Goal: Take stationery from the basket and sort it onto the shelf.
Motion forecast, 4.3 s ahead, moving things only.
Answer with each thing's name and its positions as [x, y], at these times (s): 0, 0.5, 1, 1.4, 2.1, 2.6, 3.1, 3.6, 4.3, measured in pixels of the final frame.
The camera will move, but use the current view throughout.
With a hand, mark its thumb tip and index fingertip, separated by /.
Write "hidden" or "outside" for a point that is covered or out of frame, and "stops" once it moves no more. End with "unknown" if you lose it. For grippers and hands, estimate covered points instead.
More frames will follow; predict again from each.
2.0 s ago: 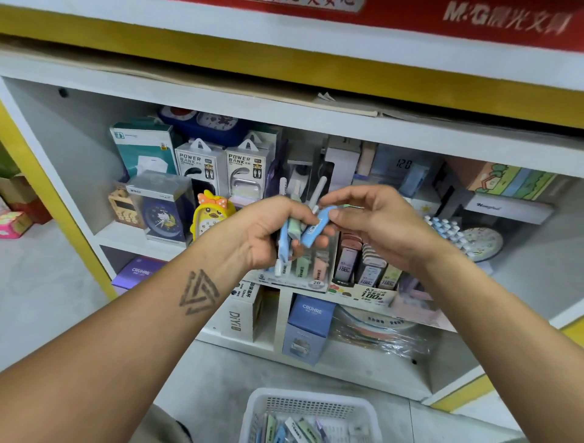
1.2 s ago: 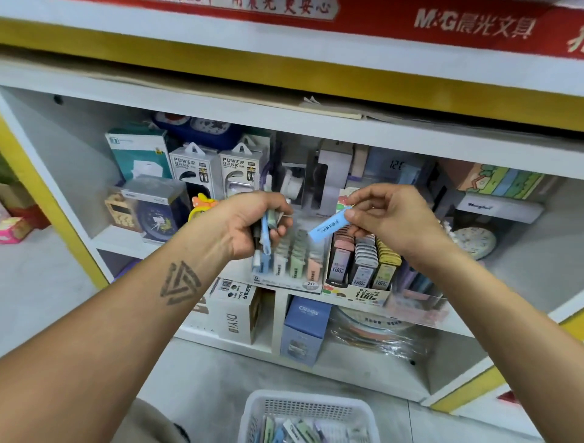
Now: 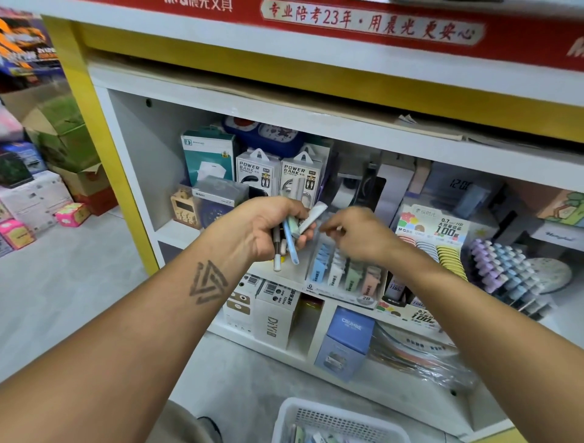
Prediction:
white eraser: [312, 216] [344, 226] [370, 229] [376, 217] hidden hidden hidden hidden hidden
green eraser: [293, 225] [314, 232] [331, 236] [319, 220] [333, 228] [352, 228] [373, 235] [383, 216] [361, 243]
blue eraser: [290, 242] [310, 247] [322, 255] [308, 248] [316, 252] [323, 253] [328, 256] [312, 238] [304, 234]
left hand: [307, 220]/[315, 226] [329, 230]/[333, 230] [347, 233]/[352, 240] [337, 206]/[335, 217] [346, 216]/[350, 231] [366, 214]/[365, 235] [371, 230]/[374, 238] [337, 212]/[341, 221] [329, 208]/[333, 216]
right hand: [337, 234]/[320, 232] [359, 228]/[356, 211] [389, 222]/[387, 213] [388, 207]/[383, 198] [384, 256]/[376, 252] [374, 227]/[366, 219] [395, 226]/[385, 211] [387, 209]/[382, 207] [363, 237]/[359, 232]

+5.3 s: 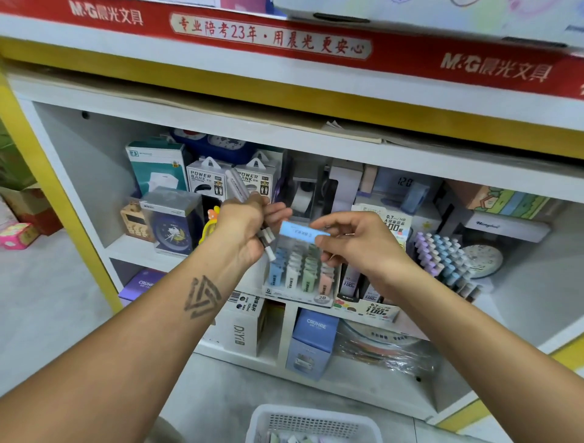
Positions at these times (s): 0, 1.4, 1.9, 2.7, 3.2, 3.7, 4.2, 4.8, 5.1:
grey pen: [255, 219] [258, 208] [285, 210] [448, 254] [533, 281] [489, 303] [482, 304] [476, 311] [476, 311]
pale pink pen: [248, 212] [251, 211] [275, 205] [381, 242] [425, 260] [432, 265] [430, 264] [449, 243] [469, 284]
grey pen: [250, 219] [249, 225] [271, 226] [361, 265] [399, 269] [403, 273] [400, 272] [384, 264] [375, 263]
left hand: [257, 194]/[270, 201] [270, 200]/[282, 204] [293, 195]/[307, 203] [382, 239]/[385, 244] [427, 260]/[426, 256] [432, 264]/[434, 264] [433, 263]/[430, 258] [407, 247]/[409, 248] [385, 233]/[404, 252]
right hand: [320, 239]/[312, 228] [285, 228]/[280, 233] [308, 239]/[302, 234] [492, 236]/[487, 233] [547, 234]/[556, 232] [490, 272]/[486, 267] [482, 281]/[483, 283] [488, 251]/[481, 243] [493, 251]/[484, 251]

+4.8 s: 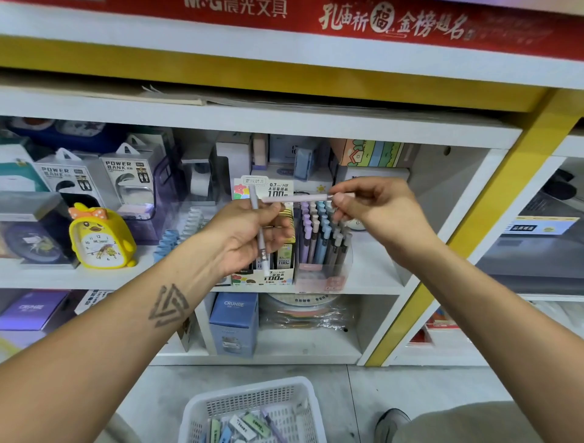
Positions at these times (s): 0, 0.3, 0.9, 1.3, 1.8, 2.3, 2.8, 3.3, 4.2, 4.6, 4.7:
pale pink pen: [306, 197] [329, 233] [318, 248] [311, 246] [312, 246] [312, 246] [312, 246] [312, 246] hidden hidden hidden
grey pen: [259, 230] [249, 231] [266, 230] [275, 221] [313, 201] [325, 237] [323, 245] [326, 250] hidden hidden hidden
left hand: [278, 209]/[281, 210] [253, 199]/[275, 215] [268, 212]/[292, 217] [280, 209]/[288, 204] [290, 224]/[290, 213] [290, 249]/[311, 217] [286, 249]/[311, 216] [285, 250]/[311, 216] [220, 417]/[215, 414] outside/[209, 441] outside/[210, 436]
right hand: [341, 199]/[334, 192] [350, 199]/[340, 200] [323, 236]/[315, 234] [311, 227]/[311, 225] [343, 193]/[338, 181] [331, 219]/[328, 211] [322, 231]/[320, 227] [327, 237]/[324, 233] [293, 412]/[294, 409] [278, 435]/[278, 422] [276, 437]/[276, 421]

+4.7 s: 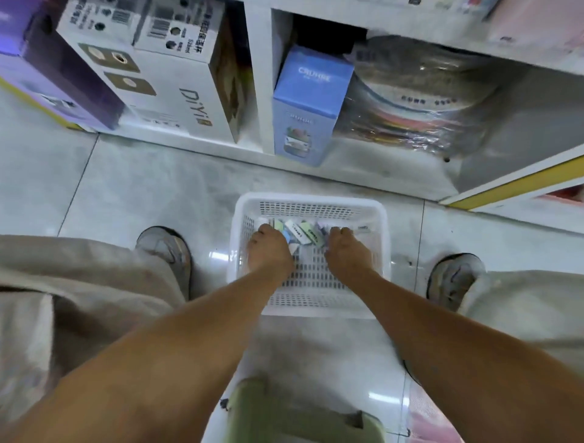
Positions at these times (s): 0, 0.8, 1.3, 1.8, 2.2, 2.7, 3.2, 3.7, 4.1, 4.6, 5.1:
white eraser: hidden [361, 227] [361, 227] [361, 227] [349, 232] [336, 238] [360, 190] outside outside outside outside
green eraser: hidden hidden hidden [325, 236] [325, 236] [327, 212] [331, 170] [309, 80] outside outside outside
purple pen: [321, 235] [305, 241] [302, 239] [299, 255] [295, 265] [291, 245] [284, 209] outside outside outside outside
bunch of pale pen and white eraser: hidden hidden hidden hidden [296, 232] [294, 213] [289, 176] hidden hidden outside outside
left hand: [282, 258]/[266, 235] [284, 245]/[277, 235] [299, 230]/[296, 233] [307, 240]/[300, 242] [309, 252]/[299, 245] [321, 251]/[319, 245] [323, 206]/[320, 210] unknown
right hand: [334, 251]/[334, 238] [305, 245]/[311, 238] [303, 246]/[299, 252] [302, 249]/[298, 245] [358, 247]/[353, 229] [344, 240]/[343, 230] [381, 181]/[373, 172] unknown

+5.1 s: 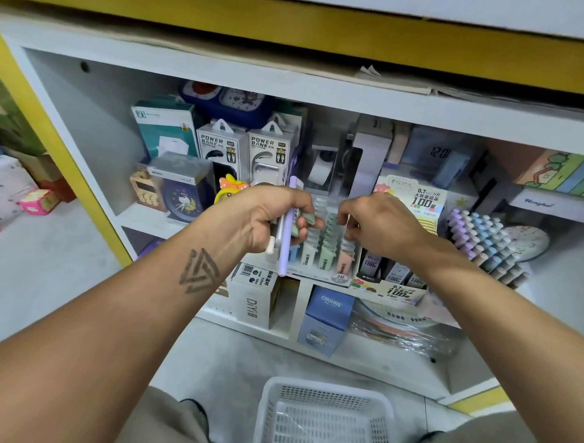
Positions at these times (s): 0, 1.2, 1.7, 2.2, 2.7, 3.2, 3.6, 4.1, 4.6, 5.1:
green eraser: [308, 218] [349, 197] [334, 210] hidden hidden hidden hidden hidden hidden hidden
white eraser: hidden hidden hidden [316, 196] [339, 198] [342, 174] [355, 204] [347, 220] hidden hidden
green eraser: hidden [297, 217] [293, 218] [303, 221] [305, 211] [293, 199] [292, 206] [298, 214] [305, 219] [324, 235]
purple pen: [287, 227] [288, 219] [284, 224] [292, 228] [294, 224] [286, 214] [286, 220] [292, 228] [298, 228] [312, 248]
bunch of pale pen and white eraser: [275, 233] [280, 227] [273, 229] [281, 232] [285, 229] [277, 219] [277, 225] [281, 232] [286, 230] [301, 234]
left hand: [308, 217]/[308, 211] [309, 210]/[306, 205] [304, 212]/[299, 205] [319, 212]/[330, 210] [324, 208]/[325, 209] [310, 195]/[305, 193] [307, 206]/[301, 202] [313, 215]/[313, 214] [319, 208]/[322, 207] [347, 225]/[351, 223]
right hand: [348, 230]/[346, 229] [365, 190]/[352, 182] [357, 211]/[342, 210] [322, 184]/[321, 184] [334, 210]/[327, 189] [343, 190]/[345, 187] [364, 194]/[351, 189] [348, 220]/[341, 216] [337, 206]/[329, 205] [314, 201]/[335, 214]

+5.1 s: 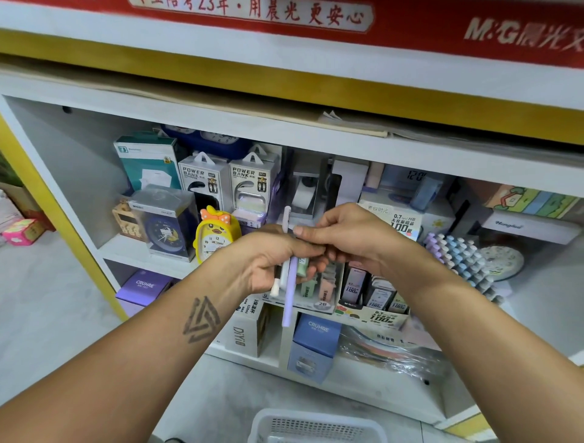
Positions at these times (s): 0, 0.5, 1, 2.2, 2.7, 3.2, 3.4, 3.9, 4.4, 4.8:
green eraser: [303, 265] [317, 230] [327, 215] hidden hidden hidden hidden hidden hidden hidden
purple pen: [291, 279] [283, 269] [276, 266] [321, 274] [449, 277] [455, 301] [454, 307] [454, 307] [454, 307] hidden
blue eraser: hidden [291, 239] hidden [317, 226] [382, 250] [397, 263] [398, 268] [429, 289] [396, 251] [334, 228]
bunch of pale pen and white eraser: [280, 265] [271, 266] [263, 255] [305, 264] [368, 277] [372, 286] [373, 292] [392, 301] [330, 269] [267, 241]
left hand: [325, 254]/[329, 252] [307, 239]/[314, 243] [284, 239]/[280, 235] [341, 246]/[343, 240] [398, 256]/[398, 252] [409, 268]/[410, 264] [414, 275]/[414, 273] [451, 287]/[439, 283] [372, 247]/[375, 258] [276, 230]/[281, 221]
right hand: [291, 233]/[313, 244] [327, 214]/[326, 210] [346, 212]/[336, 202] [322, 219]/[335, 236] [472, 224]/[473, 229] [460, 284]/[455, 283] [450, 294]/[449, 290] [438, 254]/[444, 271] [421, 254]/[415, 246] [353, 224]/[347, 212]

